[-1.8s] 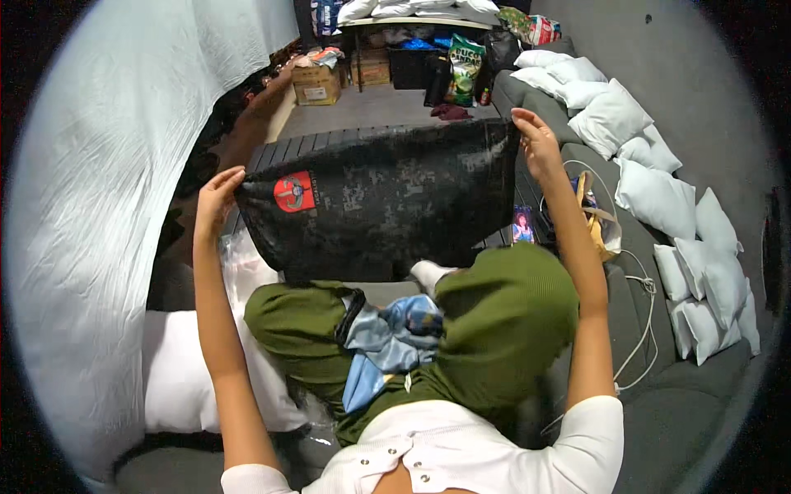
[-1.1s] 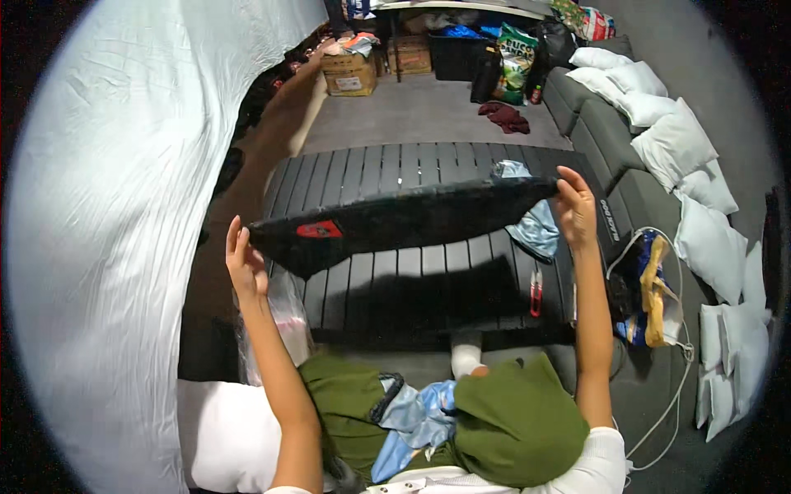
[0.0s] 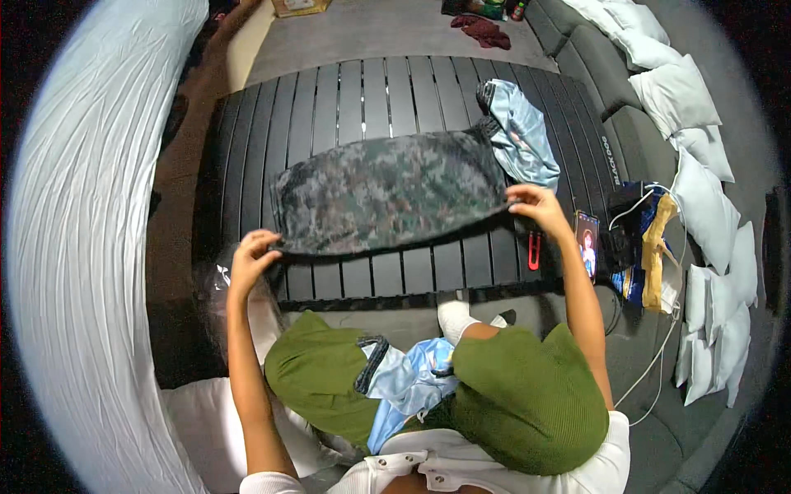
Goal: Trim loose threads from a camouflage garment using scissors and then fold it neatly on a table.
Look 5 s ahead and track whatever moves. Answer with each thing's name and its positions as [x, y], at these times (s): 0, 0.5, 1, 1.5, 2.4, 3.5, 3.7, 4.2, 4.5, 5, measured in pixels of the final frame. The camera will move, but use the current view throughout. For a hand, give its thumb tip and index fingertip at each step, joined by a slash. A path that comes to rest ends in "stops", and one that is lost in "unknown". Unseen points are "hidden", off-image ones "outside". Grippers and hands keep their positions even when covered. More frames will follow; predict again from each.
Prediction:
camouflage garment with red emblem: [389, 193] [388, 201] [395, 173] [409, 241] [401, 191] [399, 213] [395, 204] [398, 195] [396, 198] [395, 214]
left hand: [275, 253]/[275, 238] [259, 235]/[261, 228] [223, 226]/[225, 218] [288, 304]/[285, 297] [261, 191]/[264, 184] [269, 270]/[279, 260] [272, 228]/[274, 224] [285, 190]/[277, 193] [284, 183]/[277, 191] [266, 209]/[261, 211]
right hand: [514, 209]/[510, 192] [517, 190]/[515, 187] [554, 168]/[545, 160] [527, 262]/[523, 258] [527, 152]/[524, 149] [523, 253]/[519, 248] [524, 234]/[522, 230] [504, 171]/[509, 168] [505, 167]/[508, 162] [500, 173]/[505, 174]

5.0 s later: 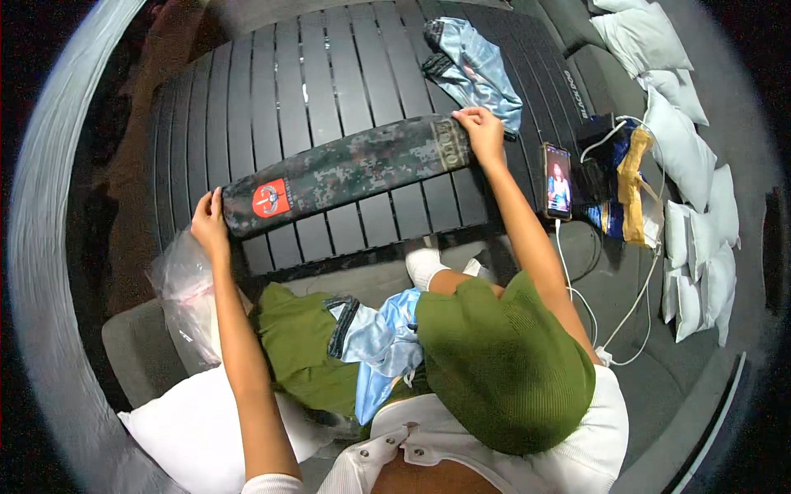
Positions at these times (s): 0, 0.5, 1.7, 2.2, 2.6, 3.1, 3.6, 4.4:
camouflage garment with red emblem: [346, 170] [349, 172] [350, 165] [341, 149] [348, 150] [333, 77] [357, 163] [313, 45]
left hand: [213, 192]/[209, 195] [217, 197]/[215, 188] [137, 225]/[133, 218] [79, 256]/[66, 241] [156, 162]/[151, 146] [149, 167]/[144, 150] [164, 181]/[168, 172] [114, 150]/[127, 132]
right hand: [455, 114]/[461, 115] [458, 119]/[457, 122] [547, 104]/[539, 101] [669, 96]/[659, 78] [535, 59]/[523, 50] [545, 69]/[534, 57] [537, 70]/[525, 68] [573, 12]/[564, 8]

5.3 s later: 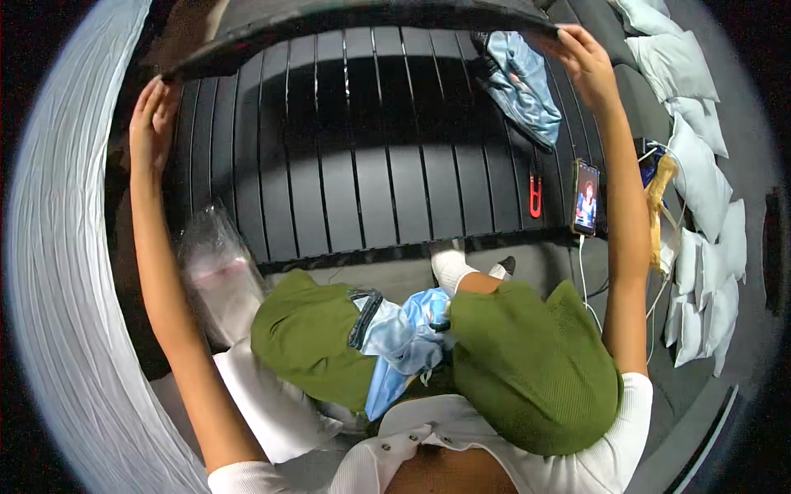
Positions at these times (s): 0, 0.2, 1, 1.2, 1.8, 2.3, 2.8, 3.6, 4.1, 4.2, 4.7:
camouflage garment with red emblem: [358, 12] [371, 74] [392, 148] [390, 140] [384, 133] [390, 134] [395, 146] [390, 149] [388, 149] stops
left hand: [154, 90]/[157, 80] [205, 150]/[208, 144] [231, 174]/[233, 169] [247, 145]/[246, 144] [244, 133]/[241, 128] [285, 146]/[275, 123] [284, 158]/[272, 132] [240, 143]/[230, 132] [243, 151]/[237, 147] [241, 150]/[238, 148] [240, 143]/[240, 138]
right hand: [565, 35]/[554, 28] [545, 97]/[536, 93] [524, 135]/[519, 128] [515, 111]/[520, 107] [500, 107]/[501, 104] [460, 129]/[467, 101] [490, 131]/[500, 106] [497, 119]/[498, 101] [497, 118]/[500, 113] [498, 117]/[498, 114] [504, 114]/[510, 110]

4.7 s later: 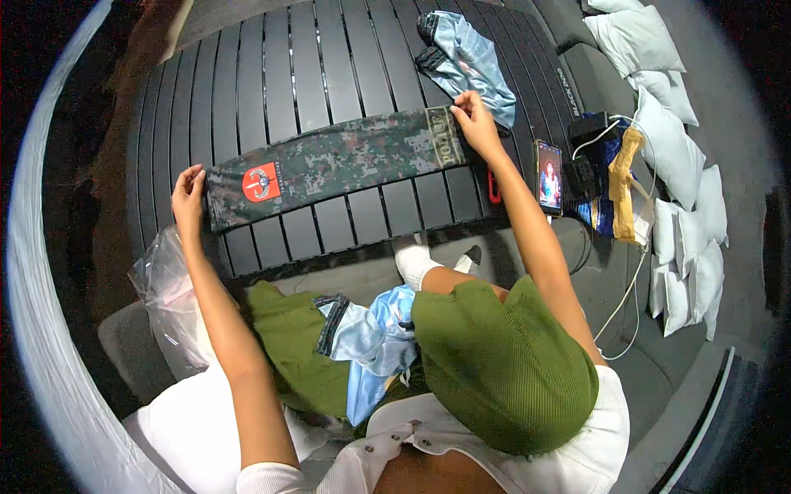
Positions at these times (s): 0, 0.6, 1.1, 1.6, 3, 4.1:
left hand: [200, 172]/[200, 167] [202, 169]/[200, 163] [240, 174]/[226, 156] [241, 176]/[227, 156] [232, 181]/[220, 165] [198, 171]/[194, 171]
right hand: [452, 107]/[458, 102] [452, 106]/[456, 102] [406, 143]/[409, 114] [434, 136]/[440, 107] [447, 122]/[461, 99] [443, 133]/[449, 105]

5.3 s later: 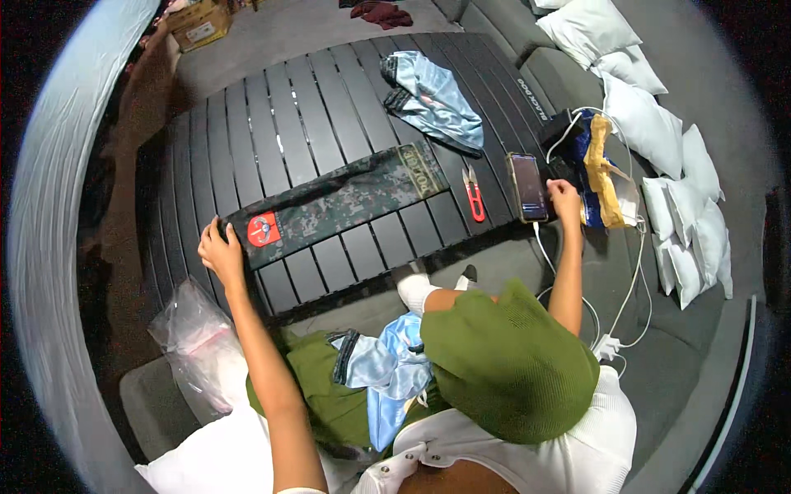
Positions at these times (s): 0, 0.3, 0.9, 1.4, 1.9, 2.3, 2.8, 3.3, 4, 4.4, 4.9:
left hand: [228, 225]/[215, 219] [221, 227]/[209, 225] [209, 230]/[203, 230] [213, 235]/[212, 229] [238, 220]/[229, 213] [252, 218]/[234, 205] [250, 220]/[231, 206] [268, 215]/[251, 200] [252, 219]/[229, 209] [253, 218]/[231, 207] [242, 217]/[223, 206]
right hand: [548, 181]/[551, 185] [473, 148]/[472, 142] [410, 164]/[410, 141] [412, 164]/[412, 139] [475, 168]/[468, 156] [542, 206]/[532, 188] [481, 184]/[481, 168] [421, 166]/[442, 157] [418, 165]/[441, 158] [423, 168]/[444, 168] [432, 141]/[421, 143]

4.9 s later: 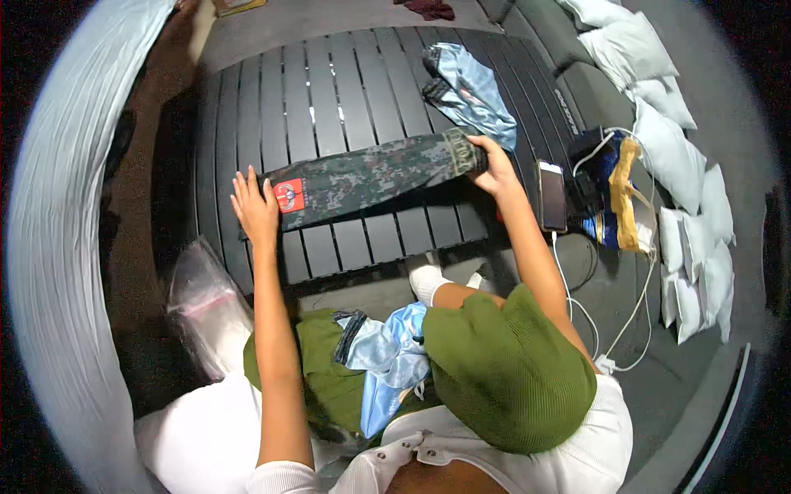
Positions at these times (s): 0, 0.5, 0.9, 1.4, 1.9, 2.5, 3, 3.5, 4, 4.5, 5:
camouflage garment with red emblem: [361, 180] [339, 185] [447, 74] [376, 154] [352, 189] [354, 189] [357, 189] [355, 188] [350, 192] [351, 192] [366, 181]
left hand: [267, 181]/[249, 167] [395, 135]/[406, 142] [423, 29]/[452, 38] [244, 181]/[262, 170] [239, 212]/[242, 216] [246, 203]/[241, 202] [250, 215]/[242, 208] [242, 222]/[239, 227] [242, 227]/[238, 229] [290, 207]/[273, 189] [280, 209]/[255, 191]
right hand: [470, 136]/[459, 136] [407, 164]/[393, 158] [478, 163]/[399, 181] [516, 137]/[490, 123] [475, 159]/[471, 147] [457, 147]/[456, 138] [458, 145]/[457, 135] [454, 133]/[456, 125] [454, 130]/[454, 123] [420, 161]/[418, 135] [448, 148]/[466, 127]

